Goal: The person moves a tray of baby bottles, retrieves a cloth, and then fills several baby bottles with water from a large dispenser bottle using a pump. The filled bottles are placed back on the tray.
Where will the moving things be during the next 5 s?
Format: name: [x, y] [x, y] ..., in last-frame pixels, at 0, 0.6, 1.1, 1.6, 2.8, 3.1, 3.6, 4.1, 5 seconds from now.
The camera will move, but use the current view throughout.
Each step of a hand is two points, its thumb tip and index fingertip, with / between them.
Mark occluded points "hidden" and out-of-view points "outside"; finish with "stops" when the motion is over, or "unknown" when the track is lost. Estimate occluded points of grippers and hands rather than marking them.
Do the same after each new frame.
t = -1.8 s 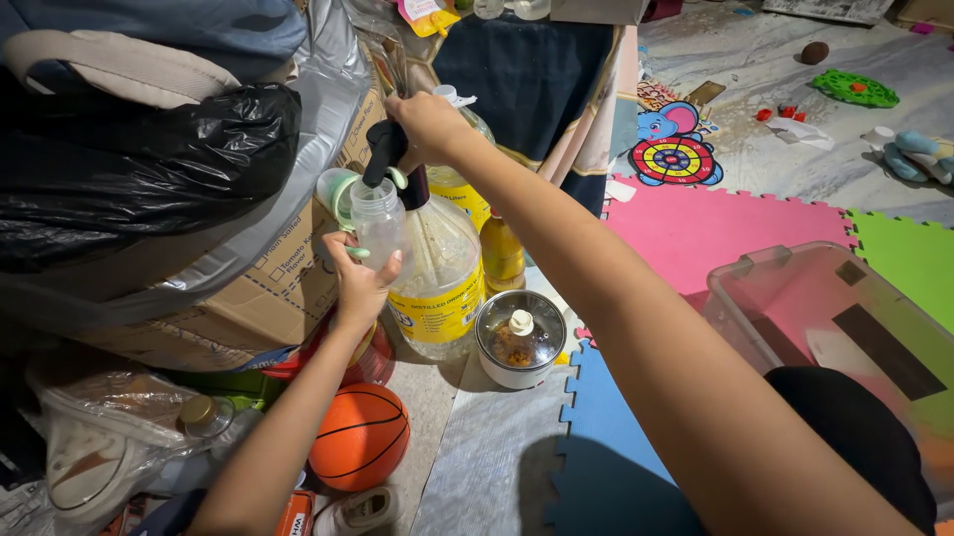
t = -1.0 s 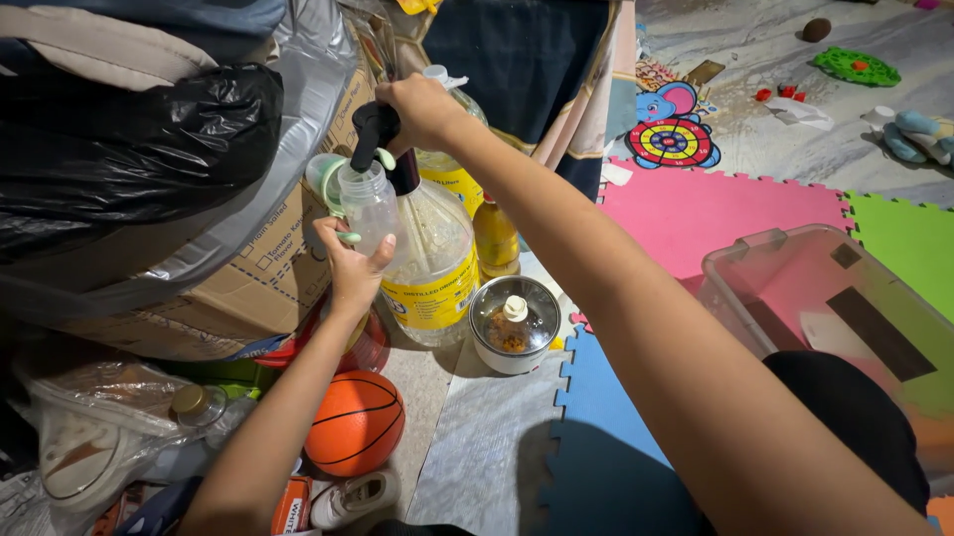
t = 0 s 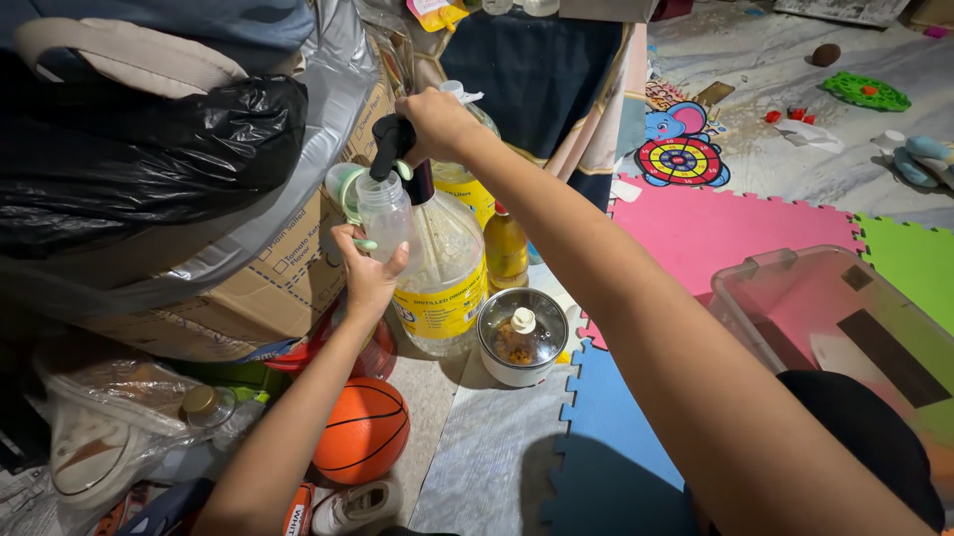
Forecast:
clear baby bottle: [385, 216] [384, 221] [383, 222] [384, 223] [387, 228] [385, 231] [386, 230] [390, 226] [578, 155]
green bottle top with handles and clear cap: [347, 188] [345, 190] [345, 190] [345, 193] [347, 201] [343, 204] [344, 205] [346, 201] [545, 92]
left hand: [409, 247]/[362, 235] [408, 251]/[362, 237] [409, 253]/[362, 238] [411, 255]/[364, 241] [415, 258]/[365, 246] [414, 260]/[365, 250] [415, 258]/[366, 248] [421, 255]/[370, 245] [590, 190]/[534, 143]
right hand: [413, 164]/[406, 125] [413, 168]/[408, 130] [412, 167]/[409, 130] [412, 168]/[407, 130] [413, 174]/[406, 133] [410, 177]/[404, 136] [413, 176]/[403, 135] [415, 173]/[409, 130] [537, 72]/[541, 80]

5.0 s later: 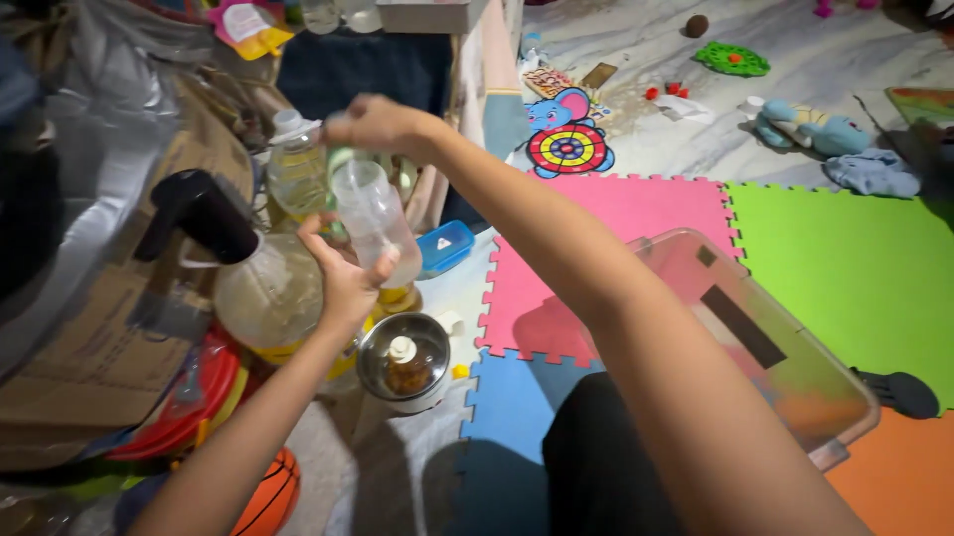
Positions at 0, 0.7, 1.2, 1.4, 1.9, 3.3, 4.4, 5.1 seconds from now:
clear baby bottle: [377, 223] [511, 89] [475, 31] [476, 13] outside outside outside outside
green bottle top with handles and clear cap: [341, 164] [501, 7] outside outside outside outside outside outside
left hand: [394, 256]/[331, 219] [512, 107]/[482, 63] [489, 68]/[416, 12] [478, 36]/outside outside outside outside outside
right hand: [315, 152]/[342, 149] [502, 8]/outside outside outside outside outside outside outside

